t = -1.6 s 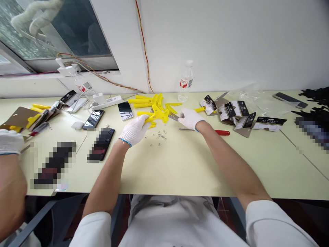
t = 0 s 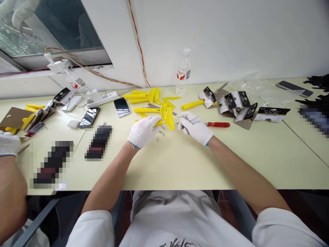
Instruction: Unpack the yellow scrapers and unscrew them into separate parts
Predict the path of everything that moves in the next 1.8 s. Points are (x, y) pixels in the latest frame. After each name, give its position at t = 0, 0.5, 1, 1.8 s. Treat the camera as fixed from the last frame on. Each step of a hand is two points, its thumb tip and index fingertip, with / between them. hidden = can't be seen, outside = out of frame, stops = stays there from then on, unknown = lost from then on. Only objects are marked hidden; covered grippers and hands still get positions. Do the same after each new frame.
yellow plastic scraper body: (163, 121) (164, 122) (167, 125) (168, 126)
metal scraper blade: (193, 121) (186, 118) (181, 122) (178, 124)
left hand: (159, 125)/(160, 120) (159, 125)/(160, 120) (162, 128)/(164, 122) (163, 130)/(165, 124)
right hand: (178, 121)/(178, 119) (177, 120)/(180, 123) (177, 122)/(179, 122) (171, 123)/(180, 124)

